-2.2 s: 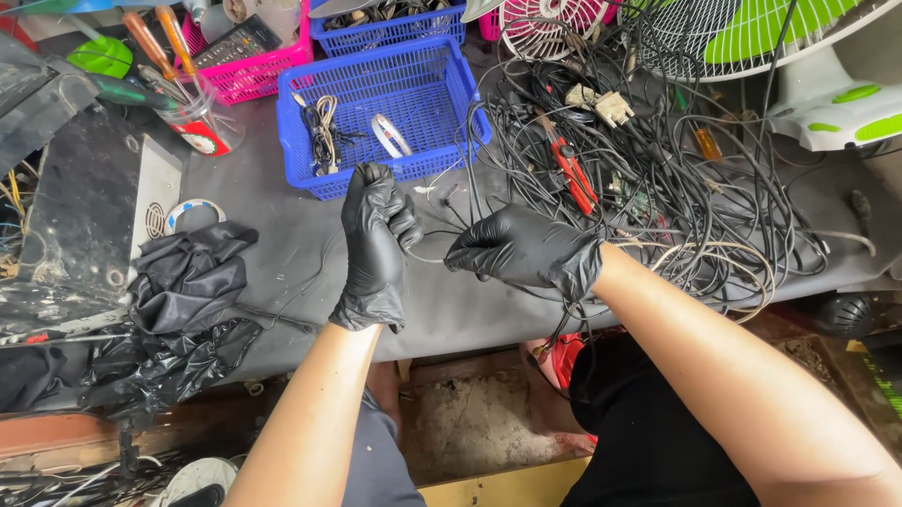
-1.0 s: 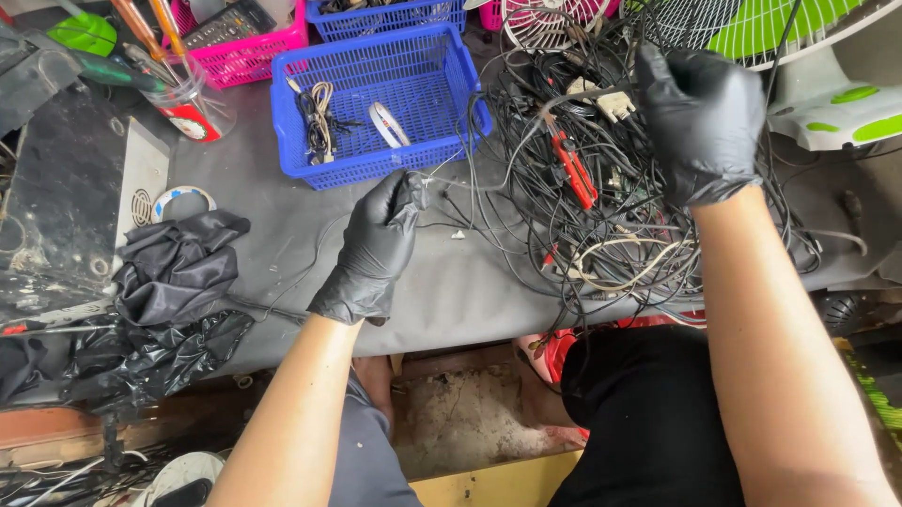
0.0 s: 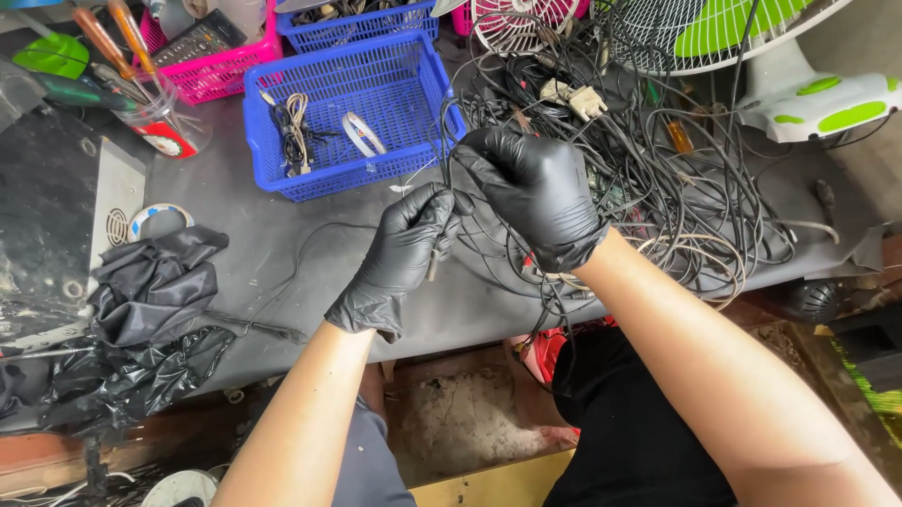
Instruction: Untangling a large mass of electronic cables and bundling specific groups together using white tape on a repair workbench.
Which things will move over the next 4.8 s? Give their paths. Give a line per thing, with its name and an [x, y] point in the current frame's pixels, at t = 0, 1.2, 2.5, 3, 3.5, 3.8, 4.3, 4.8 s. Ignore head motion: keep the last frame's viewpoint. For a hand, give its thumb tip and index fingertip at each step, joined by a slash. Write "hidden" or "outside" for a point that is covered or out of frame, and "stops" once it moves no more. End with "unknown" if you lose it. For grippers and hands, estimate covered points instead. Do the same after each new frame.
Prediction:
flat gray cable: [448, 218] [453, 211] [387, 214] [385, 220] [424, 224] [429, 215] [437, 214] [446, 206]
left hand: [454, 199]/[461, 213] [452, 206]/[444, 192] [372, 175]/[376, 178] [366, 181]/[365, 190] [413, 205]/[421, 202] [420, 207]/[431, 207] [439, 214]/[443, 224] [435, 208]/[430, 215]
right hand: [462, 160]/[457, 149] [434, 189]/[438, 170] [415, 242]/[417, 244] [429, 246]/[430, 248] [444, 199]/[441, 172] [447, 198]/[440, 173] [440, 204]/[432, 186] [489, 167]/[480, 157]

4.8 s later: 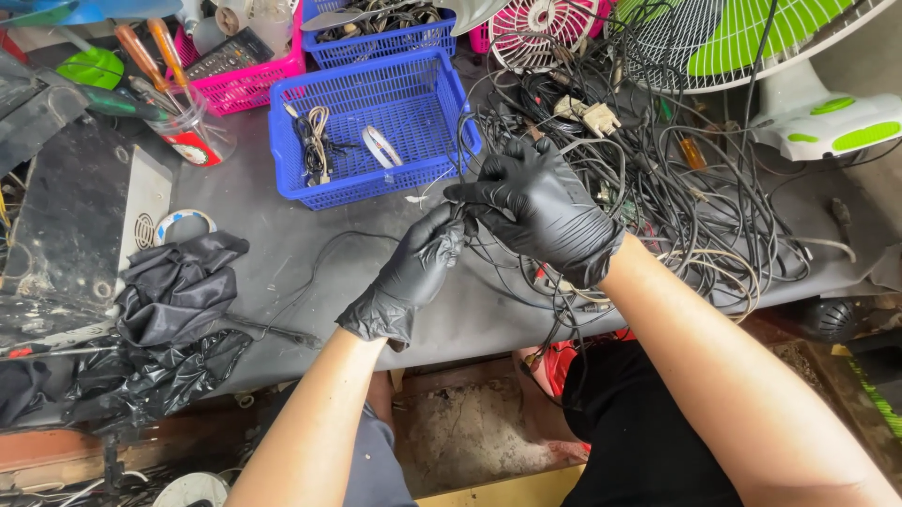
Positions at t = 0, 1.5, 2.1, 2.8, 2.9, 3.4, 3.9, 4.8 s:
flat gray cable: [462, 218] [461, 212] [421, 213] [410, 220] [408, 218] [453, 225] [460, 249] [470, 217]
left hand: [452, 219]/[447, 226] [446, 235]/[446, 198] [401, 197]/[406, 198] [386, 182]/[394, 204] [387, 181]/[395, 197] [451, 198]/[443, 221] [474, 204]/[462, 232] [472, 235]/[482, 238]
right hand: [505, 181]/[496, 171] [465, 201]/[459, 163] [452, 214]/[437, 193] [450, 246]/[451, 253] [451, 244]/[450, 249] [464, 241]/[458, 230] [461, 239]/[459, 218] [471, 215]/[460, 197]

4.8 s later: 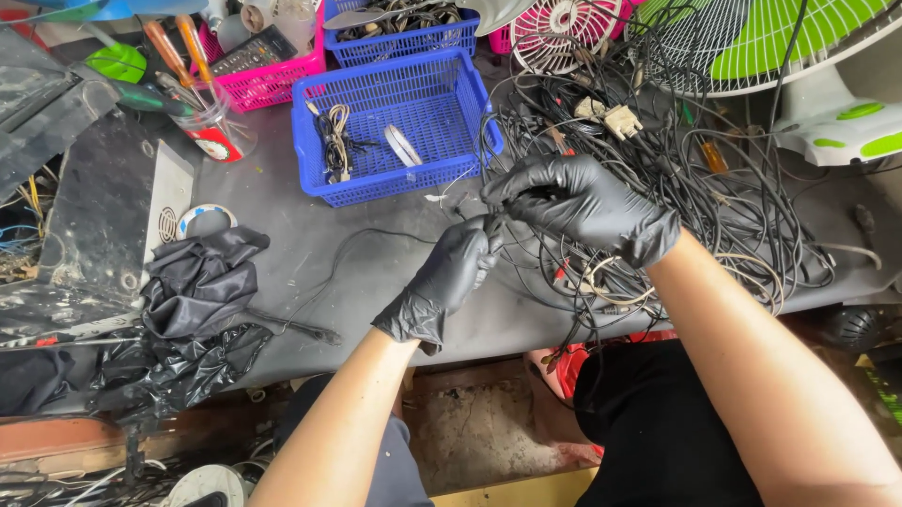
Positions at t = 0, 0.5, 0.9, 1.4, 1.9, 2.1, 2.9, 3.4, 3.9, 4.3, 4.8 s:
flat gray cable: [493, 218] [487, 203] [480, 210] [473, 207] [465, 214] [468, 215] [480, 216] [432, 228] [413, 222] [431, 238] [489, 218]
left hand: [492, 236]/[502, 239] [494, 218]/[488, 204] [476, 217]/[462, 200] [472, 213]/[459, 203] [454, 228]/[442, 189] [456, 221]/[449, 188] [473, 223]/[470, 203] [414, 175]/[428, 203] [384, 185]/[400, 194] [410, 196]/[422, 199] [476, 227]/[472, 208]
right hand: [497, 217]/[486, 198] [505, 185]/[505, 187] [489, 203]/[500, 203] [527, 228]/[524, 217] [476, 205]/[474, 204] [479, 213]/[480, 208] [475, 217]/[482, 189] [466, 221]/[462, 215] [448, 239]/[441, 245] [484, 256]/[472, 237] [498, 213]/[505, 208]

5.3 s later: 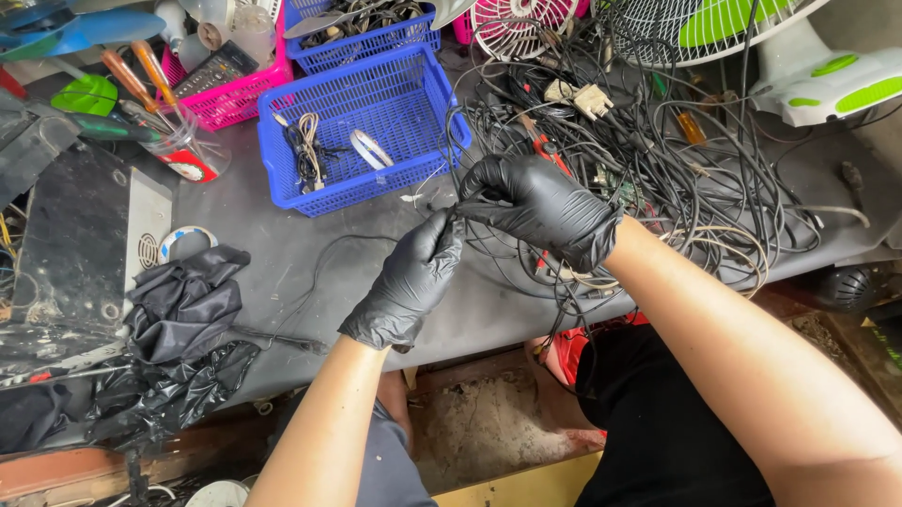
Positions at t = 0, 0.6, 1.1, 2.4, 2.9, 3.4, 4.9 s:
flat gray cable: [455, 214] [451, 211] [458, 203] [428, 208] [419, 217] [403, 226] [447, 213]
left hand: [472, 235]/[465, 213] [455, 228]/[447, 209] [454, 237]/[442, 214] [423, 206]/[404, 176] [389, 195]/[409, 187] [360, 194]/[382, 198] [444, 222]/[457, 229]
right hand: [459, 212]/[468, 199] [459, 203]/[477, 196] [481, 180]/[469, 167] [428, 210]/[438, 212] [418, 228]/[428, 245] [435, 235]/[435, 249] [450, 199]/[451, 202]

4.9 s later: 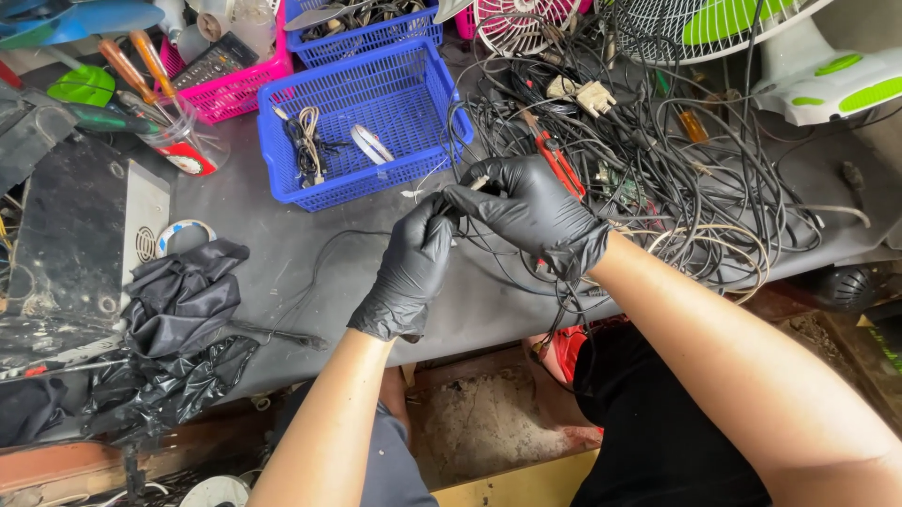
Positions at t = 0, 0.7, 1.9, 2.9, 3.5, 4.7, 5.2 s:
flat gray cable: [450, 208] [444, 242] [464, 231] [385, 172] [372, 170] [385, 155] [337, 159]
left hand: [446, 218]/[459, 225] [457, 222]/[447, 247] [464, 233]/[469, 236] [382, 189]/[399, 207] [372, 186]/[387, 202] [390, 174]/[404, 196] [356, 177]/[364, 192]
right hand: [453, 194]/[454, 197] [451, 228]/[450, 228] [481, 213]/[472, 195] [541, 155]/[544, 159] [642, 103]/[614, 99] [654, 109]/[649, 115] [540, 206]/[536, 178]

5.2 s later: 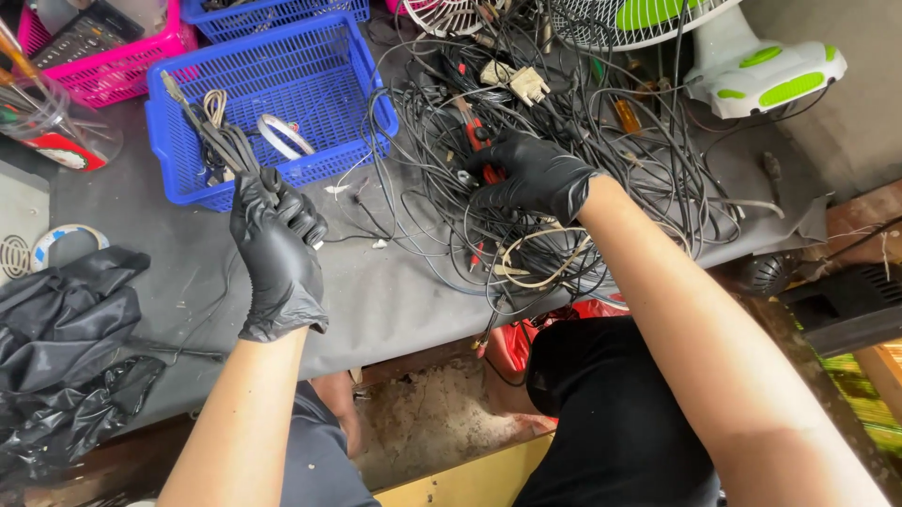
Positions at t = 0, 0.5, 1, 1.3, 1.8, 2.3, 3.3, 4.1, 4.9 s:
flat gray cable: [237, 155] [232, 151] [265, 143] [243, 142] [248, 145] [233, 143] [283, 139] [324, 147] [323, 155]
white tape roll: [285, 137] [285, 137] [285, 137] [285, 137] [276, 117] [261, 96] [305, 200] [337, 215] [331, 215]
left hand: [263, 176]/[273, 192] [258, 173]/[268, 185] [273, 166]/[289, 183] [250, 162]/[272, 176] [265, 163]/[270, 200] [257, 166]/[267, 185] [284, 165]/[298, 181] [320, 175]/[333, 192] [317, 176]/[332, 202]
right hand: [472, 203]/[468, 173] [480, 132]/[465, 124] [329, 125]/[302, 128] [269, 123]/[271, 121] [271, 145]/[280, 148] [235, 98]/[248, 121] [301, 178]/[295, 178] [320, 211]/[309, 195] [305, 195]/[295, 200]

